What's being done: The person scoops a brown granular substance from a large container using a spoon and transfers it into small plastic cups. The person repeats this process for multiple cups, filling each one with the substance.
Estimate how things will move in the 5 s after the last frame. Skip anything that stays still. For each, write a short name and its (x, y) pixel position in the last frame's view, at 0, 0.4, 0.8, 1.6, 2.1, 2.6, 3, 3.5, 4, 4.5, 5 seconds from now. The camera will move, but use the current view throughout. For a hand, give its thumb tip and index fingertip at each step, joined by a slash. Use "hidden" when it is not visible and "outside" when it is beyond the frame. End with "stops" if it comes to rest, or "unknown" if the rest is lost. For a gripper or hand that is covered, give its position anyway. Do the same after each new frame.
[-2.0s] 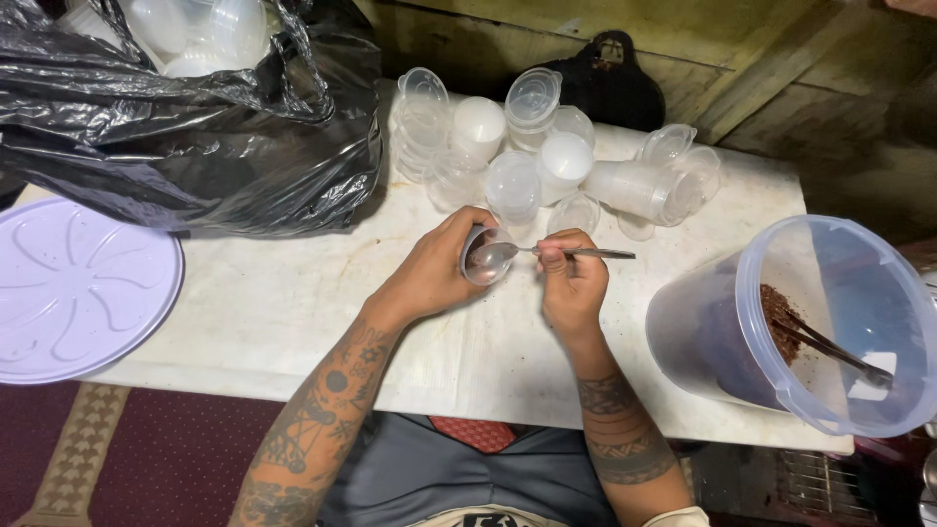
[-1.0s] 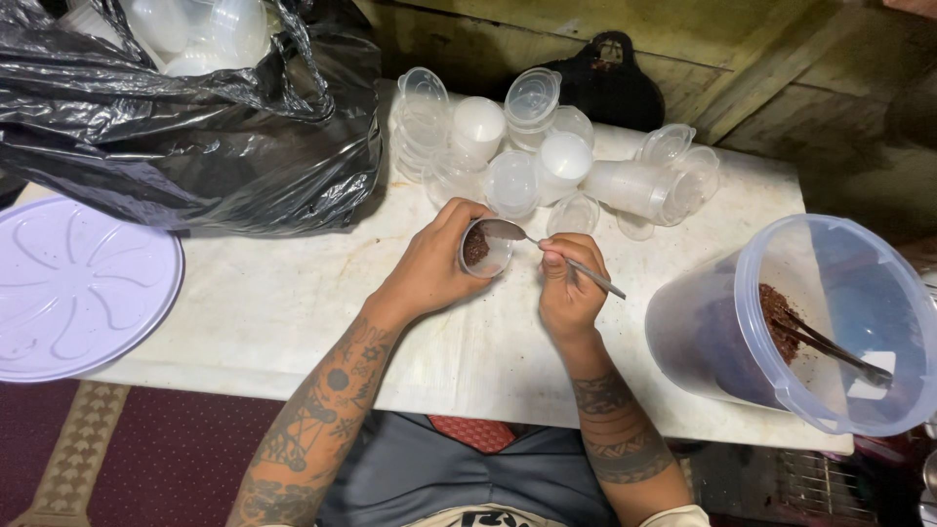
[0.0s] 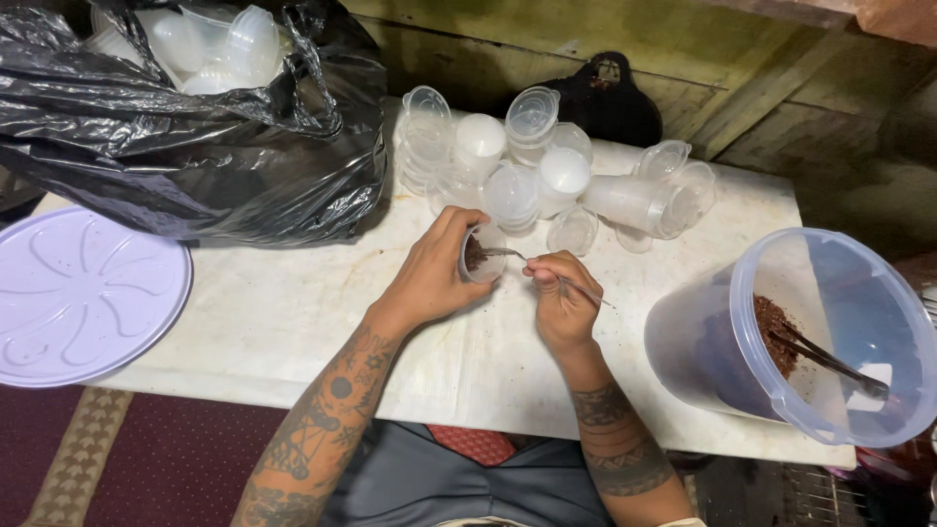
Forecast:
metal spoon: (545, 269) (544, 262) (547, 270) (530, 273) (524, 272) (528, 269) (541, 265) (538, 268) (532, 275) (529, 278) (528, 270)
left hand: (487, 283)/(487, 222) (488, 282)/(487, 221) (475, 274)/(480, 218) (480, 273)/(482, 214) (472, 270)/(480, 214) (490, 273)/(484, 214) stops
right hand: (539, 269)/(527, 267) (541, 260)/(527, 256) (541, 267)/(530, 265) (527, 270)/(515, 268) (520, 270)/(507, 271) (523, 268)/(515, 268) (541, 262)/(529, 261) (537, 266)/(527, 263) (525, 272)/(518, 270) (518, 272)/(515, 271) (518, 269)/(514, 267)

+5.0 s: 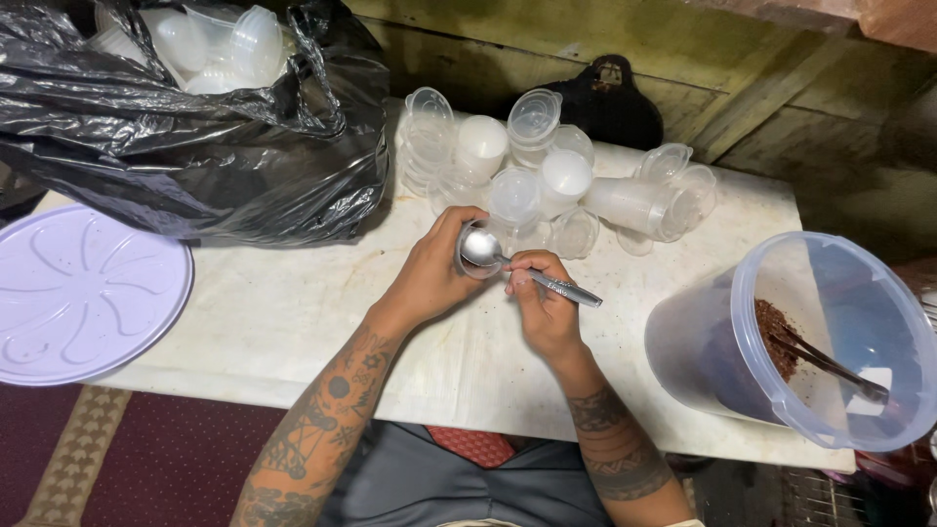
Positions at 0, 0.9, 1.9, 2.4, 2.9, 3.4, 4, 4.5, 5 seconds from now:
metal spoon: (529, 272) (533, 277) (537, 278) (538, 275) (548, 283) (553, 276) (561, 275) (555, 281) (541, 278)
right hand: (519, 271)/(515, 269) (534, 275)/(516, 273) (524, 269)/(514, 270) (540, 270)/(516, 275) (542, 285)/(520, 286) (549, 277)/(531, 260) (548, 268)/(553, 267) (538, 271)/(531, 267) (525, 272)/(523, 271)

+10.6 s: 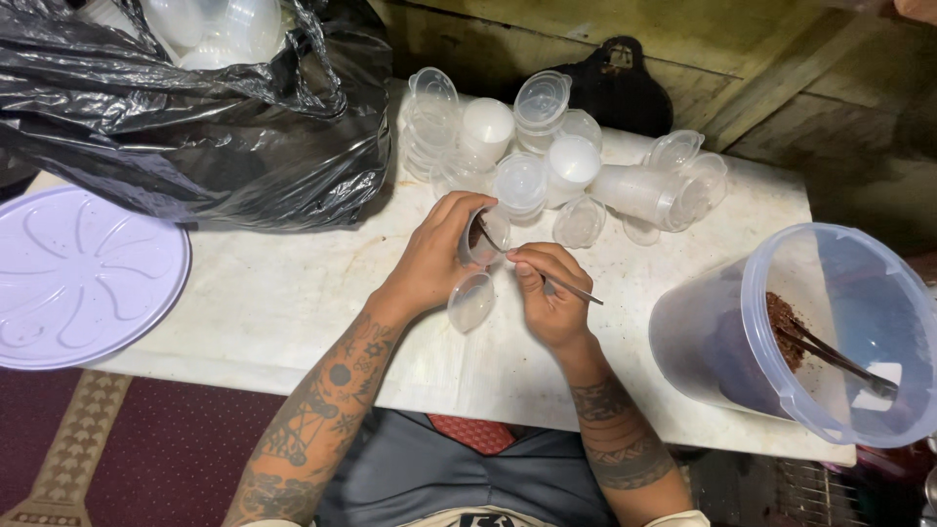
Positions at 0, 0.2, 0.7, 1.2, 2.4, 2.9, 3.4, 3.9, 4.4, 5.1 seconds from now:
metal spoon: (533, 266) (548, 269) (548, 270) (544, 270) (539, 275) (544, 272) (538, 271) (557, 277) (544, 275) (542, 291)
left hand: (499, 256)/(493, 202) (496, 259)/(493, 204) (497, 268)/(493, 209) (491, 267)/(496, 209) (481, 268)/(500, 206) (488, 268)/(491, 204) (488, 260)/(495, 206) (481, 259)/(498, 195) (489, 263)/(498, 211) (499, 262)/(503, 213)
right hand: (522, 257)/(507, 256) (541, 260)/(524, 255) (538, 260)/(523, 255) (533, 259)/(518, 258) (529, 265)/(513, 262) (534, 262)/(518, 259) (528, 261)/(512, 259) (546, 265)/(529, 261) (535, 263)/(516, 263) (532, 279)/(516, 276)

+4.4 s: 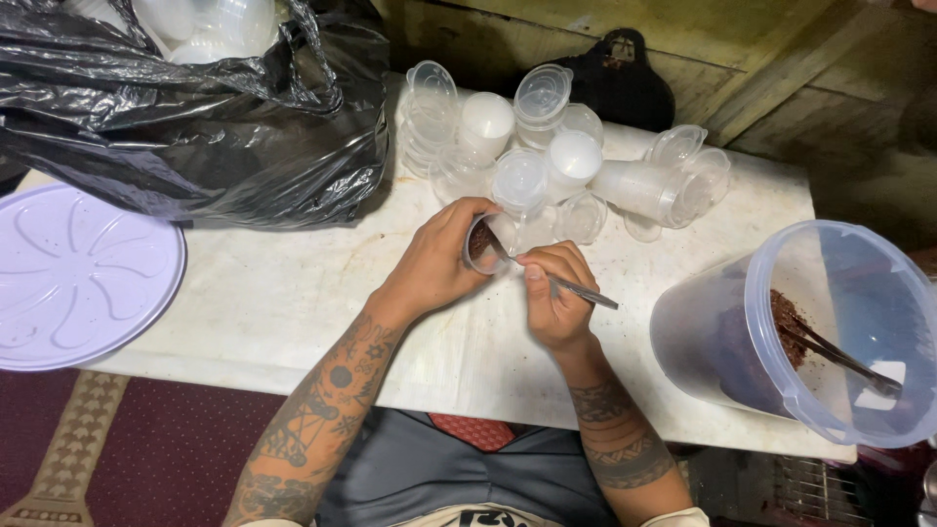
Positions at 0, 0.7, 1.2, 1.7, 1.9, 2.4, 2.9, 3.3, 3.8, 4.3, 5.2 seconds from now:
metal spoon: (545, 274) (543, 289) (555, 286) (532, 284) (535, 284) (530, 291) (529, 291) (547, 280) (534, 271) (543, 277) (533, 271)
left hand: (489, 260)/(498, 208) (499, 260)/(503, 210) (481, 257)/(495, 186) (491, 255)/(492, 199) (493, 255)/(490, 195) (493, 261)/(496, 196) (491, 256)/(492, 198) (489, 255)/(492, 199) (488, 252)/(486, 199) (495, 258)/(489, 200) (485, 250)/(491, 192)
right hand: (535, 261)/(516, 261) (533, 277)/(517, 274) (543, 277)/(528, 268) (519, 272)/(503, 266) (524, 272)/(507, 265) (512, 275)/(500, 272) (509, 276)/(496, 276) (536, 272)/(518, 265) (524, 258)/(508, 254) (533, 268)/(517, 261) (520, 259)/(504, 254)

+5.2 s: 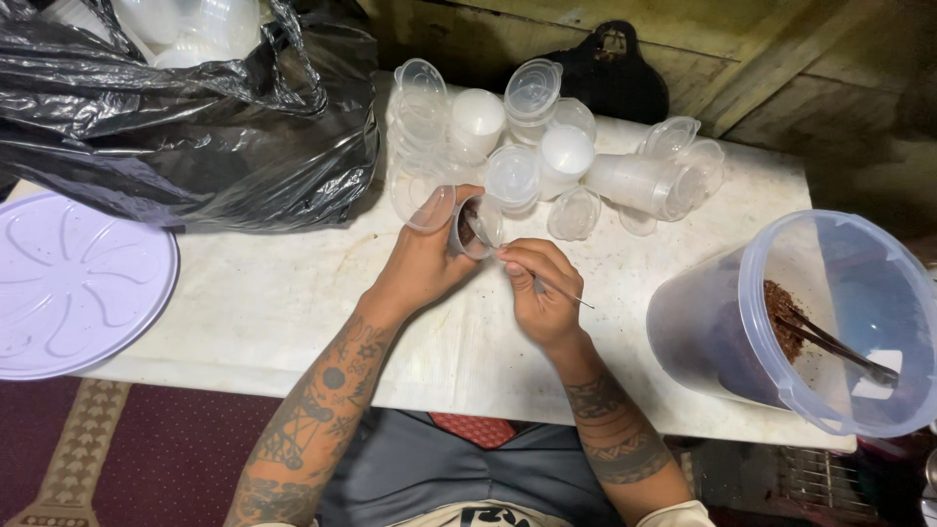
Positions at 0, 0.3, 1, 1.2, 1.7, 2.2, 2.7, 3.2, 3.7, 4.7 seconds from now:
metal spoon: (526, 268) (528, 266) (547, 268) (531, 269) (539, 266) (544, 269) (529, 267) (538, 265) (530, 267) (531, 269)
left hand: (478, 248)/(482, 190) (473, 257)/(488, 184) (487, 251)/(483, 199) (486, 254)/(476, 202) (496, 256)/(485, 201) (486, 256)/(483, 194) (491, 255)/(490, 196) (489, 255)/(489, 195) (489, 252)/(477, 197) (488, 264)/(471, 209)
right hand: (512, 256)/(496, 252) (517, 257)/(502, 252) (537, 259)/(522, 251) (519, 256)/(504, 252) (530, 256)/(514, 250) (532, 258)/(517, 253) (518, 252)/(502, 248) (527, 253)/(509, 249) (520, 258)/(503, 253) (514, 258)/(505, 256)

